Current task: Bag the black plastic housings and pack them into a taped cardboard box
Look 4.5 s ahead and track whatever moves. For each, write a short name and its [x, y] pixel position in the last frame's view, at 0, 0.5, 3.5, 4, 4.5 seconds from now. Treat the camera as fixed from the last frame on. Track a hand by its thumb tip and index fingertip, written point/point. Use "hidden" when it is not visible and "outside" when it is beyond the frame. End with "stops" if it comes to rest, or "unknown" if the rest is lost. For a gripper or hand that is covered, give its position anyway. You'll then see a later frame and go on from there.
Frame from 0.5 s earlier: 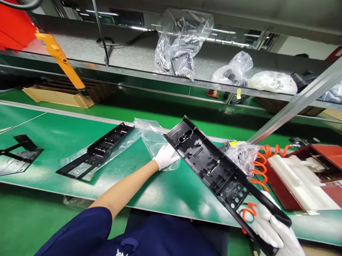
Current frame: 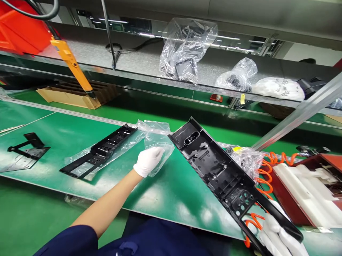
black plastic housing: hidden [224, 181] [232, 206] [200, 167] [171, 131]
left hand: [162, 150]/[160, 154] [163, 153]/[159, 157] [176, 170]/[178, 156] [175, 191]/[180, 182] [167, 158]/[170, 150]

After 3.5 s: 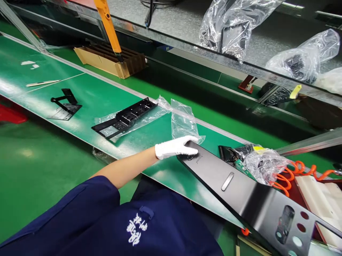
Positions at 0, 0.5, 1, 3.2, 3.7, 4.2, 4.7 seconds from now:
black plastic housing: [254, 203] [232, 158] [209, 113] [258, 195] [245, 193] [232, 190] [208, 161]
clear plastic bag: [184, 122] [184, 122] [184, 122] [184, 122] [185, 124] [185, 124] [183, 131]
left hand: [198, 154]/[199, 141] [193, 173]/[197, 165] [201, 140]/[199, 133] [197, 150]/[203, 146] [192, 135]/[188, 141] [192, 132]/[190, 138] [197, 151]/[193, 156]

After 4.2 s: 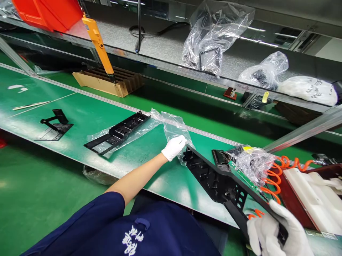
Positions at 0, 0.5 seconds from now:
black plastic housing: [224, 188] [202, 165]
clear plastic bag: [177, 132] [176, 140]
left hand: [184, 140]/[183, 145] [191, 157]/[188, 162]
right hand: [264, 225]/[273, 201] [238, 189]/[237, 192]

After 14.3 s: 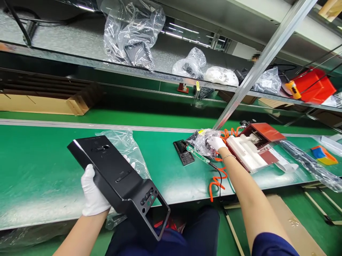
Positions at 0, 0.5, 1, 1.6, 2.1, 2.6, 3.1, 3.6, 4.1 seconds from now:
black plastic housing: [120, 179] [124, 184] [165, 196] [166, 201] [155, 204] [142, 209] [146, 208] [143, 213] [151, 209]
small black plastic insert: hidden hidden [162, 155] [149, 154] [139, 154] [130, 156] [133, 155] [133, 159] [136, 160]
left hand: [90, 163]/[113, 154] [95, 164]/[118, 155] [143, 164]/[159, 158] [141, 167]/[158, 162] [131, 168]/[152, 161] [116, 175]/[147, 163] [118, 174]/[150, 162] [118, 180]/[149, 171] [131, 177]/[144, 169]
right hand: [204, 143]/[209, 142] [213, 136]/[211, 138] [168, 156]/[174, 159] [142, 154]/[151, 157] [129, 154]/[141, 149] [127, 147]/[133, 150] [129, 147]/[144, 135] [120, 156]/[135, 153] [128, 152]/[138, 153]

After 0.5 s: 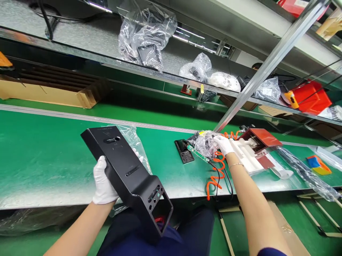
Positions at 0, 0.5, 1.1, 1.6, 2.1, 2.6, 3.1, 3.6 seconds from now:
black plastic housing: [128, 174] [166, 189] [166, 194] [155, 196] [144, 198] [147, 198] [145, 202] [152, 200]
small black plastic insert: hidden [166, 151] [153, 149] [143, 148] [135, 149] [138, 148] [138, 152] [140, 153]
left hand: [105, 152]/[124, 147] [147, 157]/[162, 153] [144, 161]/[160, 157] [134, 160]/[155, 156] [121, 165]/[151, 157] [123, 165]/[153, 156] [123, 169]/[153, 164] [134, 169]/[148, 162]
right hand: [213, 138]/[211, 140] [171, 152]/[176, 155] [146, 148]/[155, 152] [134, 147]/[144, 144] [134, 140]/[138, 144] [136, 140]/[150, 131] [127, 148]/[139, 146] [135, 144]/[143, 147]

